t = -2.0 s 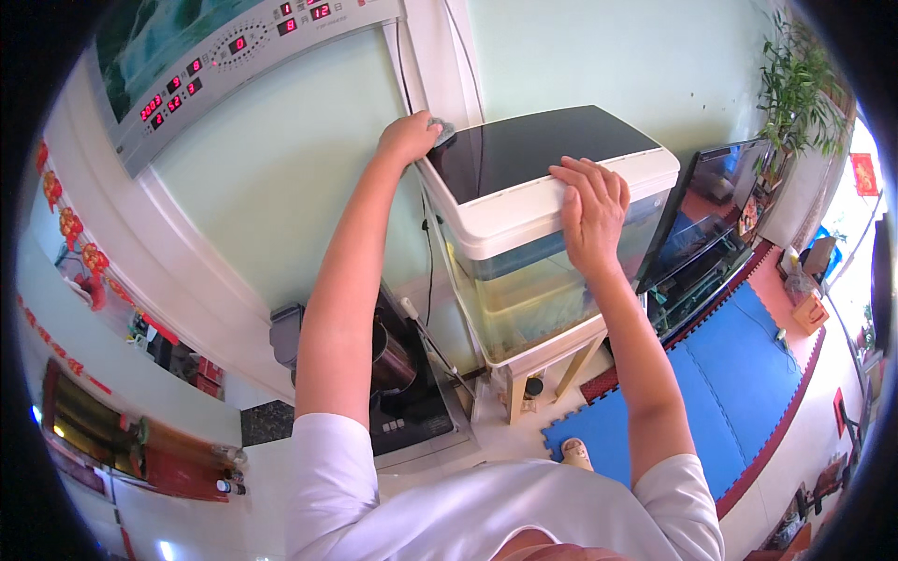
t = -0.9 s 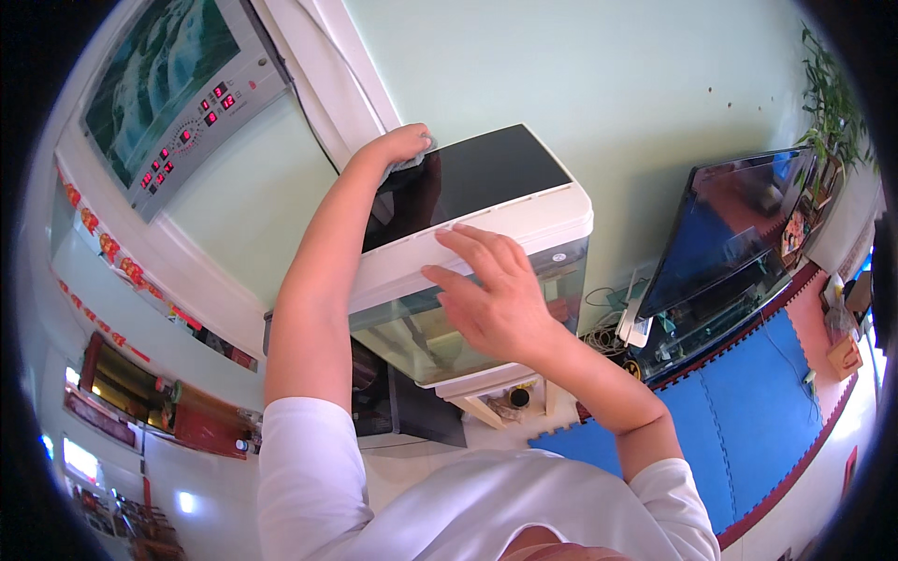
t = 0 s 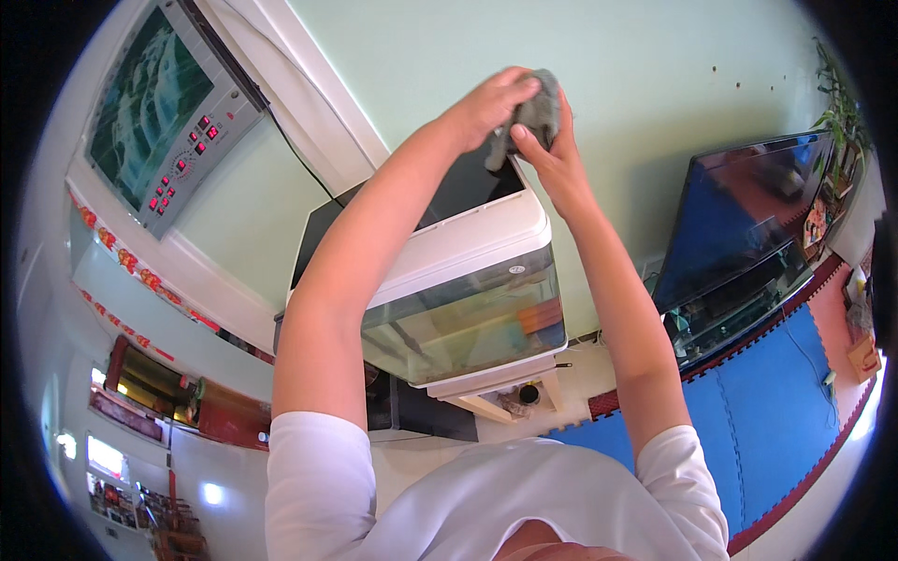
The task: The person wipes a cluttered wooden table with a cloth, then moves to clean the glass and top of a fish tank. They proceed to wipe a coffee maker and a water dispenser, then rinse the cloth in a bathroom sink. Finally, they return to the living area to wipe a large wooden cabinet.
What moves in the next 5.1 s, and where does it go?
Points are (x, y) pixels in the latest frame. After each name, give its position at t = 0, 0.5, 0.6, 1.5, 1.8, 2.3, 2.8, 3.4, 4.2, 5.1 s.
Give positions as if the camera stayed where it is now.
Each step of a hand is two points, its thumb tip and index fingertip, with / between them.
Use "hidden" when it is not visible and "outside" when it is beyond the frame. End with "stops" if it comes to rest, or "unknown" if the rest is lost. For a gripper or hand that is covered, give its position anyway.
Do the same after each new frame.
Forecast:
gray-green cleaning cloth: (532, 112) (508, 143) (495, 125) (515, 162) (536, 226) (550, 271) (534, 236) (562, 304) (558, 256) (475, 272)
left hand: (538, 80)/(544, 82) (475, 179)/(450, 155) (475, 178)/(452, 153) (467, 176)/(453, 154) (469, 172)/(455, 150) (465, 169)/(453, 150) (469, 169)/(458, 148) (479, 168)/(462, 145) (352, 250)/(342, 225) (306, 312)/(305, 286)
right hand: (518, 127)/(550, 88) (513, 146)/(504, 140) (501, 124)/(490, 128) (524, 170)/(507, 154) (534, 226)/(534, 221) (555, 276)/(545, 262) (538, 235)/(529, 235) (566, 305)/(562, 292) (539, 264)/(561, 238) (455, 282)/(465, 260)

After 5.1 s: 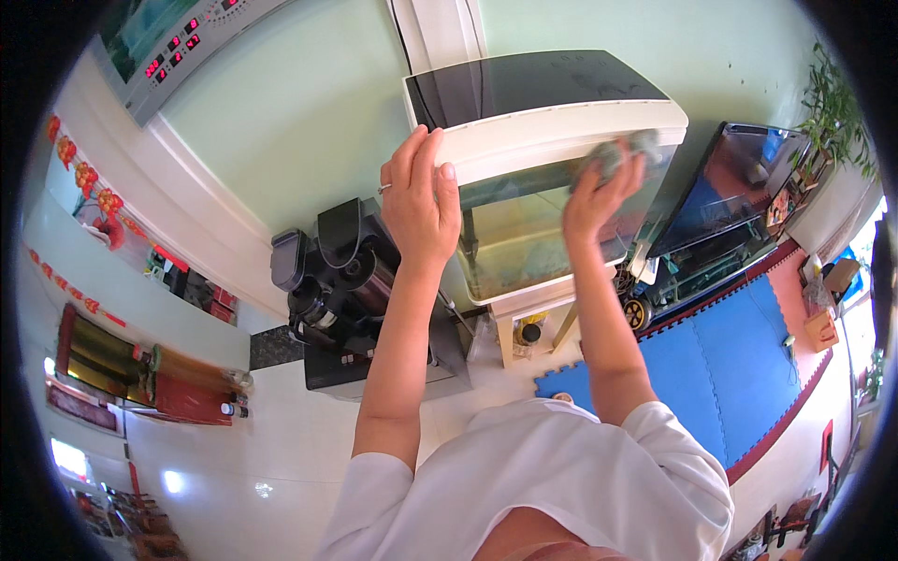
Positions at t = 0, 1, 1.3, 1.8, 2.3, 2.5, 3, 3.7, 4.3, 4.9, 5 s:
gray-green cleaning cloth: (622, 154) (497, 180) (575, 155) (540, 182) (572, 267) (544, 277) (306, 420) (212, 425) (169, 404) (116, 325) (105, 315)
left hand: (446, 164)/(439, 136) (441, 171)/(442, 139) (444, 173)/(446, 141) (439, 172)/(438, 139) (443, 178)/(432, 134) (467, 215)/(431, 145) (274, 448)/(261, 437) (214, 441)/(223, 433) (164, 400)/(169, 399) (118, 323)/(112, 327) (110, 312)/(102, 316)
right hand: (590, 165)/(618, 141) (491, 216)/(470, 198) (544, 172)/(563, 141) (524, 210)/(520, 186) (558, 264)/(583, 256) (529, 282)/(547, 274) (301, 404)/(294, 401) (209, 425)/(207, 413) (166, 399)/(165, 396) (149, 346)/(149, 345) (151, 344)/(151, 344)

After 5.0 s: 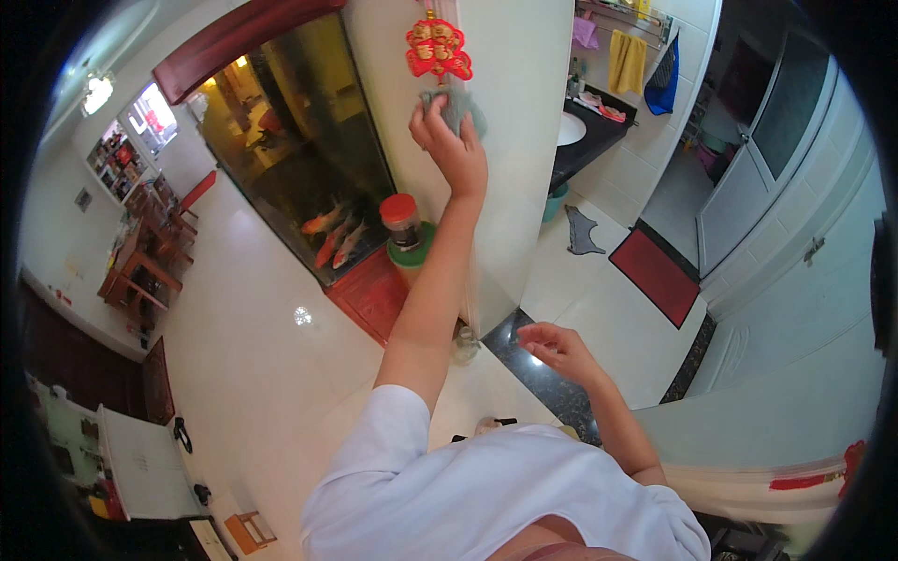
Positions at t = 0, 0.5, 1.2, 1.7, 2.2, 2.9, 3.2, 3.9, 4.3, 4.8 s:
gray-green cleaning cloth: (452, 112) (498, 108) (532, 95) (542, 74) (538, 116) (554, 127) (538, 127) (532, 130) (530, 143) (526, 155)
left hand: (473, 124)/(442, 105) (500, 114)/(508, 99) (535, 112)/(551, 90) (544, 86)/(557, 64) (535, 117)/(542, 109) (556, 128)/(548, 126) (535, 122)/(533, 126) (524, 126)/(524, 131) (539, 162)/(534, 162) (539, 159)/(534, 160)
right hand: (529, 345)/(522, 333) (583, 258)/(574, 250) (614, 213)/(605, 208) (606, 169)/(595, 166) (575, 164)/(567, 165) (538, 103)/(534, 107) (520, 84)/(519, 90) (521, 80)/(517, 86) (536, 142)/(532, 139) (529, 150)/(526, 150)

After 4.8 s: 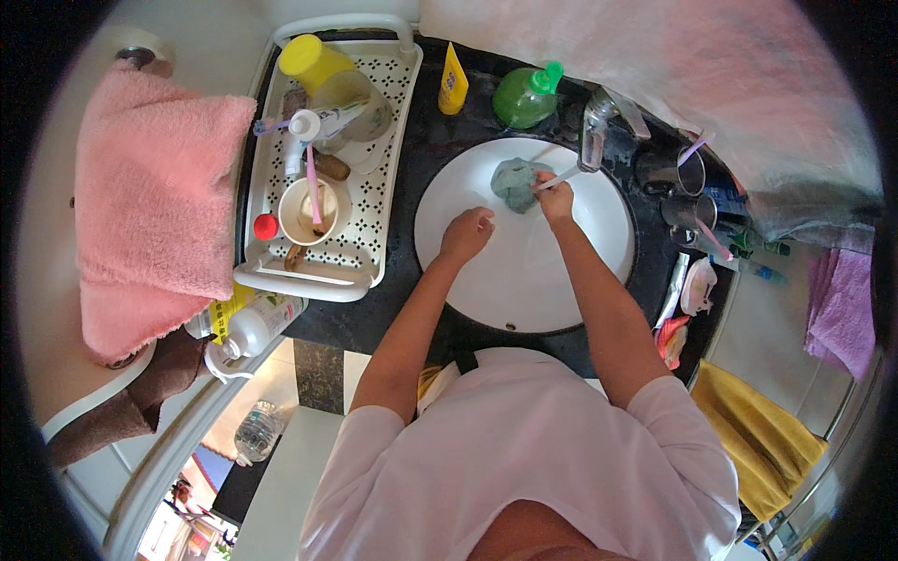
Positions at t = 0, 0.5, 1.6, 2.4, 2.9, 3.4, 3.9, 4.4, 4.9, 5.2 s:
gray-green cleaning cloth: (519, 184) (535, 194) (547, 184) (538, 200) (530, 194) (542, 197) (551, 206) (542, 191) (539, 203) (536, 178)
left hand: (491, 228)/(490, 216) (525, 195)/(509, 183) (533, 200)/(524, 177) (541, 177)/(529, 178) (552, 191)/(540, 196) (520, 211)/(512, 190) (565, 223)/(561, 208) (552, 186)/(538, 188) (542, 171)/(528, 176) (559, 213)/(557, 201)
right hand: (533, 184)/(532, 176) (554, 182)/(555, 180) (586, 186)/(567, 185) (545, 181)/(529, 178) (551, 184)/(538, 178) (571, 193)/(571, 182) (560, 191)/(546, 183) (553, 180)/(537, 173) (557, 184)/(540, 176) (565, 179)/(543, 182)

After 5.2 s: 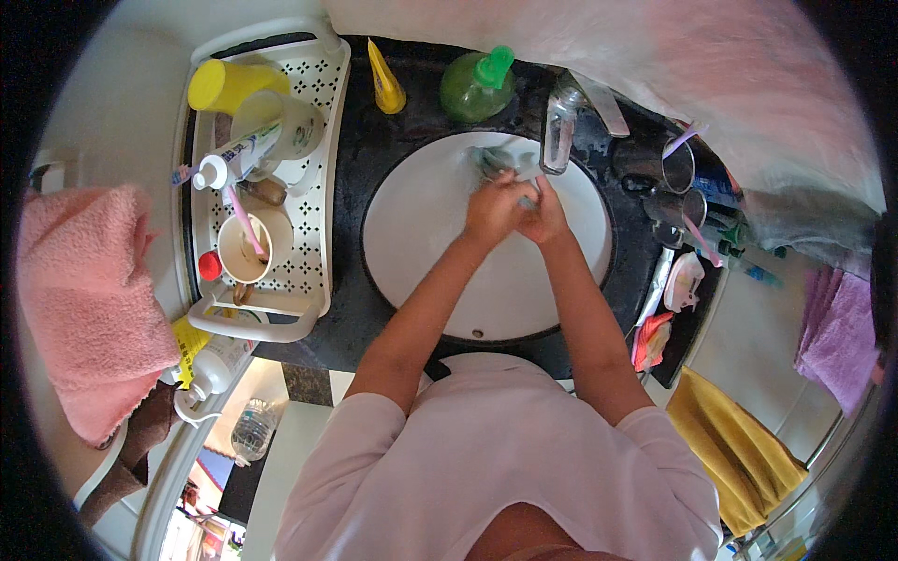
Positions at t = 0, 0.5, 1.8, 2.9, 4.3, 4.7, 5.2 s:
gray-green cleaning cloth: (501, 168) (508, 191) (529, 170) (536, 257) (470, 212) (557, 188) (505, 164)
left hand: (526, 207)/(524, 194) (524, 187)/(513, 188) (522, 219)/(520, 195) (441, 232)/(447, 225) (432, 223)/(435, 215) stops
right hand: (534, 166)/(510, 169) (524, 171)/(509, 164) (554, 174)/(557, 170) (537, 282)/(532, 267) (475, 243)/(484, 221) (577, 180)/(570, 178) (528, 174)/(524, 169)

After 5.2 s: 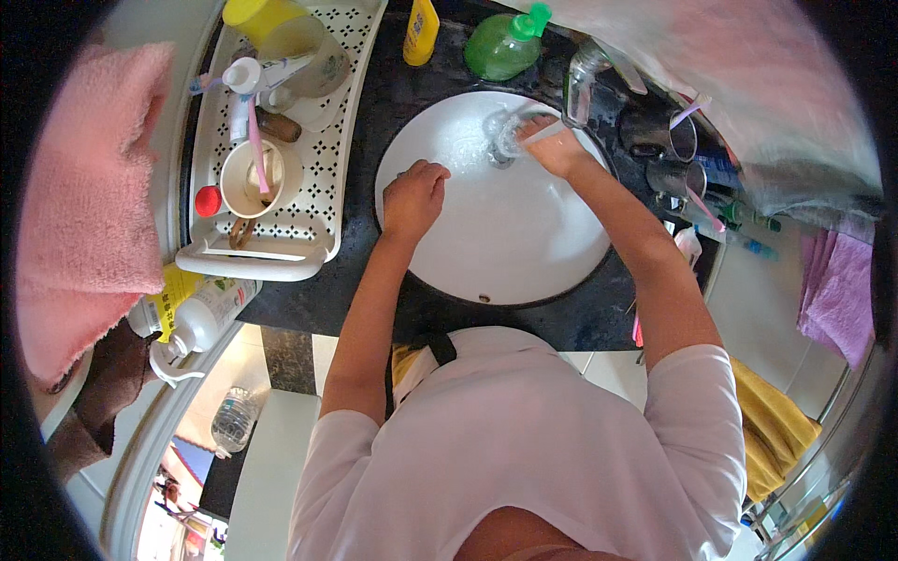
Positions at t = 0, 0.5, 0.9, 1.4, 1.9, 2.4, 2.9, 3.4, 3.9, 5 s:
gray-green cleaning cloth: (511, 137) (487, 208) (522, 160) (520, 165) (514, 166) (516, 159) (520, 158) (522, 153) (527, 143) (533, 199)
chrome faucet lever: (626, 69) (626, 69) (626, 69) (626, 69) (626, 69) (626, 69) (626, 69) (620, 64) (618, 63) (609, 82)
left hand: (439, 183)/(444, 177) (473, 218)/(472, 182) (494, 167)/(495, 139) (519, 146)/(507, 156) (503, 140)/(495, 151) (502, 172)/(508, 139) (489, 167)/(493, 147) (516, 164)/(525, 140) (526, 153)/(536, 129) (533, 192)/(545, 169)
right hand: (533, 148)/(529, 144) (488, 210)/(494, 193) (542, 151)/(530, 140) (522, 149)/(506, 147) (526, 142)/(514, 142) (523, 172)/(520, 144) (554, 165)/(558, 144) (616, 120)/(639, 89) (621, 113)/(648, 82) (535, 206)/(516, 202)

